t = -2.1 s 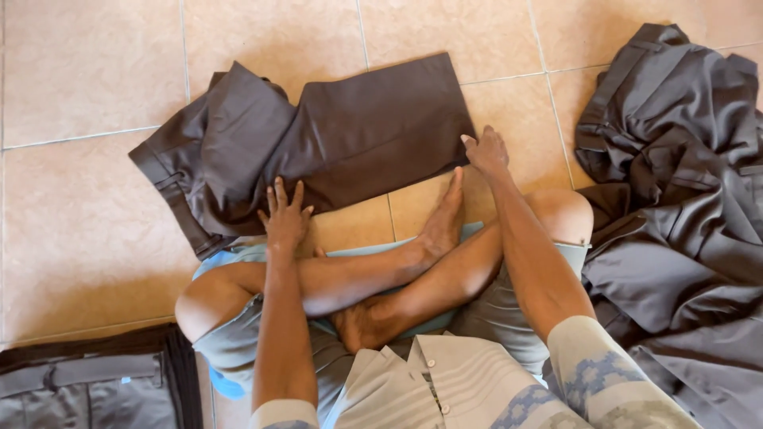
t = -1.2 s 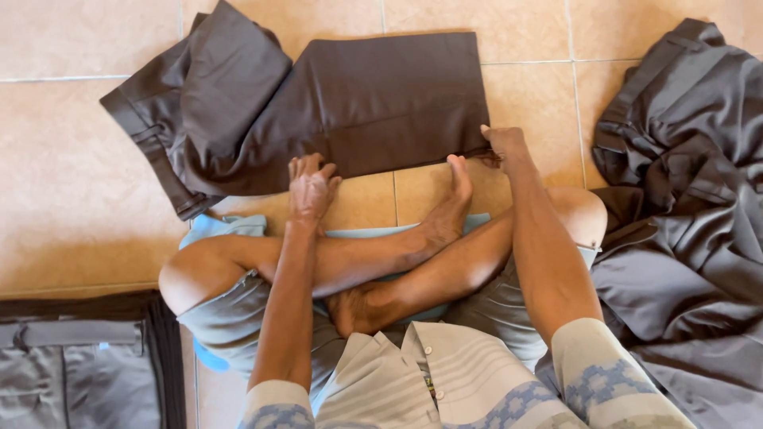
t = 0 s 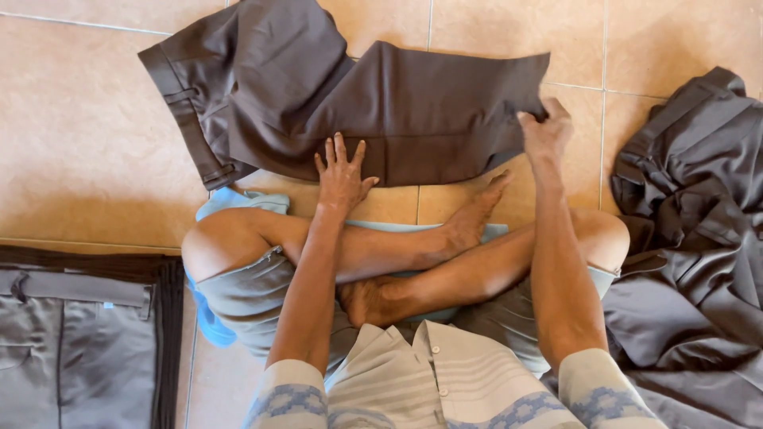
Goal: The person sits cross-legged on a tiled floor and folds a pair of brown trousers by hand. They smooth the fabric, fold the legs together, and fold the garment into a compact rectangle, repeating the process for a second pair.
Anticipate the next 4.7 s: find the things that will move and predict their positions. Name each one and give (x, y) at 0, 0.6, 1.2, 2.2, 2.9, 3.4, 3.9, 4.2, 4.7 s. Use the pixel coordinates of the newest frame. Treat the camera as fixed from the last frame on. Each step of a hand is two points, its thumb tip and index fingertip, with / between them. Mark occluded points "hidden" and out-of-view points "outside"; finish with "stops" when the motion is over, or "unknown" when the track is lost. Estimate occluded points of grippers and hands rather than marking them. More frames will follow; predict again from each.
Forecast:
brown trousers with a small white tag: (334, 110) (306, 104) (383, 92) (342, 91) (334, 96) (303, 95) (360, 111) (362, 115) (357, 112)
left hand: (376, 182)/(362, 144) (377, 181)/(363, 147) (351, 144)/(342, 133) (236, 135)/(237, 128) (348, 177)/(353, 144) (345, 176)/(350, 148) (352, 165)/(348, 151) (421, 144)/(398, 138) (394, 148)/(386, 141)
right hand: (521, 115)/(530, 111) (451, 139)/(459, 137) (517, 142)/(534, 127) (491, 143)/(496, 127) (486, 111)/(489, 105) (483, 119)/(491, 117) (522, 149)/(536, 148) (531, 134)/(545, 148) (525, 136)/(537, 145)

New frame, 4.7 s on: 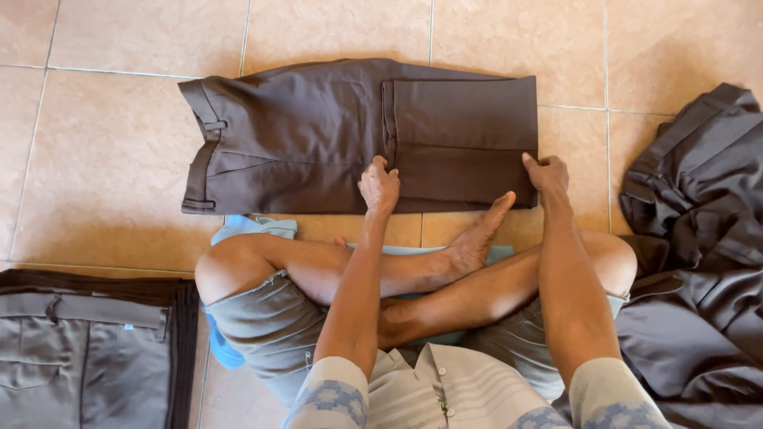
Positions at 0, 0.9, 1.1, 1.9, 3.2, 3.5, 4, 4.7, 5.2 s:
brown trousers with a small white tag: (358, 139) (310, 146) (322, 146) (366, 154) (342, 153) (334, 153) (360, 159) (362, 157) (368, 156)
left hand: (394, 172)/(386, 166) (313, 169)/(323, 176) (343, 174)/(343, 180) (322, 168)/(289, 156) (272, 172)/(258, 174) (268, 177)/(241, 183) (365, 188)/(336, 151) (389, 216)/(354, 161) (389, 213)/(353, 160)
right hand: (524, 157)/(537, 166) (415, 146)/(427, 143) (430, 162)/(443, 159) (468, 172)/(484, 168) (473, 151)/(471, 176) (426, 170)/(437, 179) (438, 170)/(448, 179) (455, 107)/(452, 103) (447, 85)/(462, 72)

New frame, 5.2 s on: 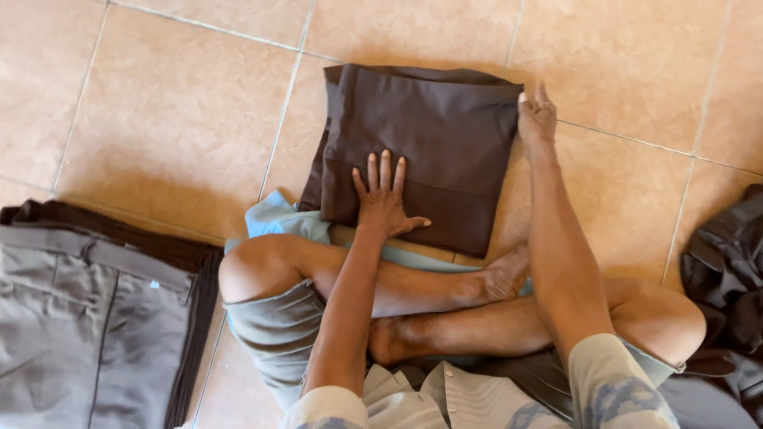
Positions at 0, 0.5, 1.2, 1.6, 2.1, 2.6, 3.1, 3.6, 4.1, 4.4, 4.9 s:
brown trousers with a small white tag: (415, 157) (407, 150) (402, 147) (367, 145) (396, 108) (429, 138) (429, 136) (432, 133) (428, 128) (431, 130) (449, 133)
left hand: (427, 225)/(400, 161) (366, 170)/(340, 145) (339, 167)/(316, 152) (301, 139)/(286, 114) (454, 140)/(459, 115) (379, 165)/(371, 149) (336, 159)/(323, 153) (336, 164)/(320, 157) (362, 193)/(342, 180) (354, 176)/(344, 179) (386, 192)/(376, 200)
right hand: (518, 95)/(537, 83) (462, 189)/(502, 175) (459, 193)/(493, 181) (453, 194)/(484, 179) (523, 206)/(486, 190) (501, 185)/(511, 186) (467, 191)/(492, 189) (485, 204)/(512, 196) (505, 175)/(537, 153) (448, 202)/(479, 178) (432, 221)/(457, 205)

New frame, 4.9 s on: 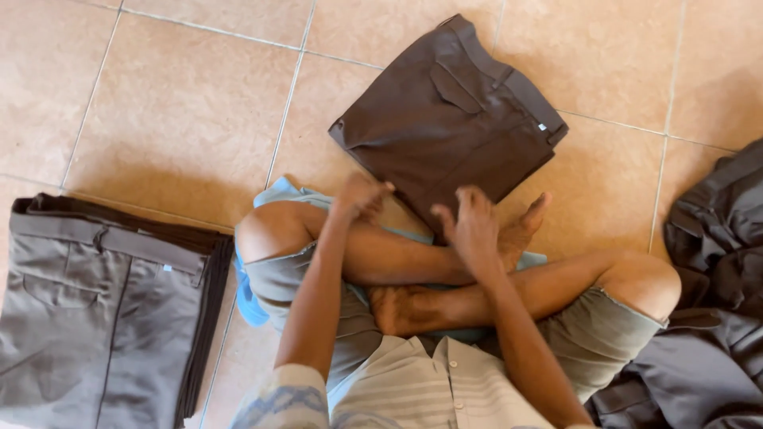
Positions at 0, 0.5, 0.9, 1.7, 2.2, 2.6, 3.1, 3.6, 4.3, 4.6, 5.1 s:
brown trousers with a small white tag: (448, 125) (440, 124) (443, 125) (400, 116) (394, 128) (407, 133) (427, 134) (430, 131) (427, 134) (427, 134) (419, 127)
left hand: (391, 183)/(381, 193) (333, 125)/(331, 134) (323, 124)/(326, 129) (341, 142)/(312, 114) (367, 155)/(330, 133) (387, 154)/(339, 134) (394, 159)/(353, 129) (397, 156)/(355, 127) (413, 168)/(383, 120) (405, 183)/(381, 142) (408, 182)/(381, 142)
right hand: (437, 208)/(459, 192) (436, 235)/(440, 232) (438, 237)/(438, 235) (473, 195)/(477, 198) (467, 182)/(479, 186) (476, 166)/(488, 173) (452, 165)/(486, 139) (454, 165)/(488, 142) (466, 159)/(496, 138) (446, 179)/(472, 154) (465, 170)/(483, 153)

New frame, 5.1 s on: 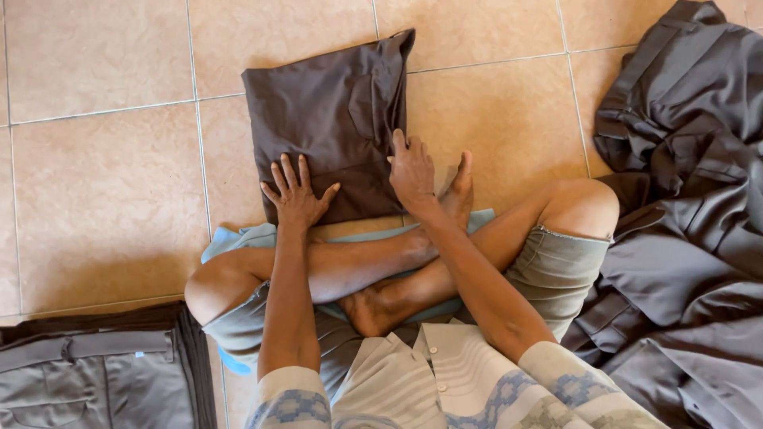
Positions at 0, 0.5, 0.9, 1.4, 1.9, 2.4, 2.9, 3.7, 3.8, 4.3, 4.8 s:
brown trousers with a small white tag: (330, 131) (348, 133) (350, 131) (343, 131) (347, 131) (347, 133) (270, 168) outside outside outside outside
left hand: (340, 187)/(302, 158) (292, 172)/(266, 157) (290, 169)/(260, 170) (303, 170)/(274, 153) (294, 166)/(254, 168) (289, 169)/(265, 157) (177, 204)/(154, 194) outside outside outside (125, 418)/outside
right hand: (390, 155)/(400, 134) (415, 138)/(433, 141) (413, 140)/(435, 142) (397, 146)/(429, 122) (407, 143)/(436, 141) (402, 136)/(418, 132) (321, 122)/(331, 116) (41, 415)/(52, 389) (100, 386)/(111, 364) (68, 427)/(16, 427) (134, 341)/(116, 303)

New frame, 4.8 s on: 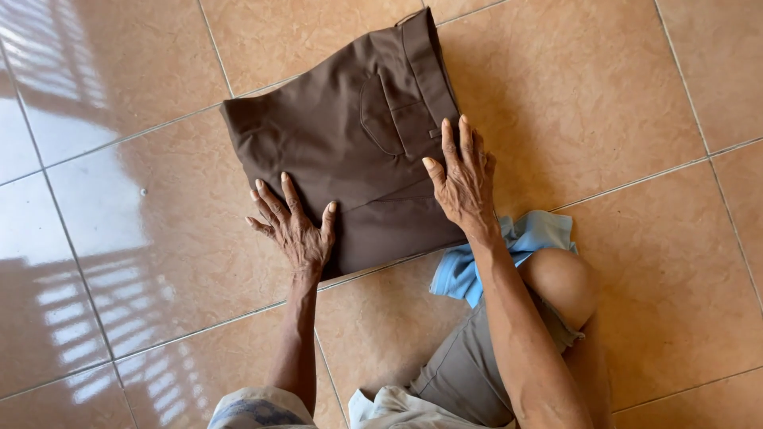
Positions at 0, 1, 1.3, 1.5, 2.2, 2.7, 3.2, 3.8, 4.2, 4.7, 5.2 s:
left hand: (335, 204)/(284, 178) (231, 257)/(173, 258) (360, 197)/(317, 165) (485, 193)/(454, 141) outside outside outside outside outside outside (724, 202)/(713, 172)
right hand: (426, 160)/(444, 122) (330, 161)/(337, 128) (504, 170)/(522, 146) (618, 231)/(640, 215) outside outside outside outside outside outside outside

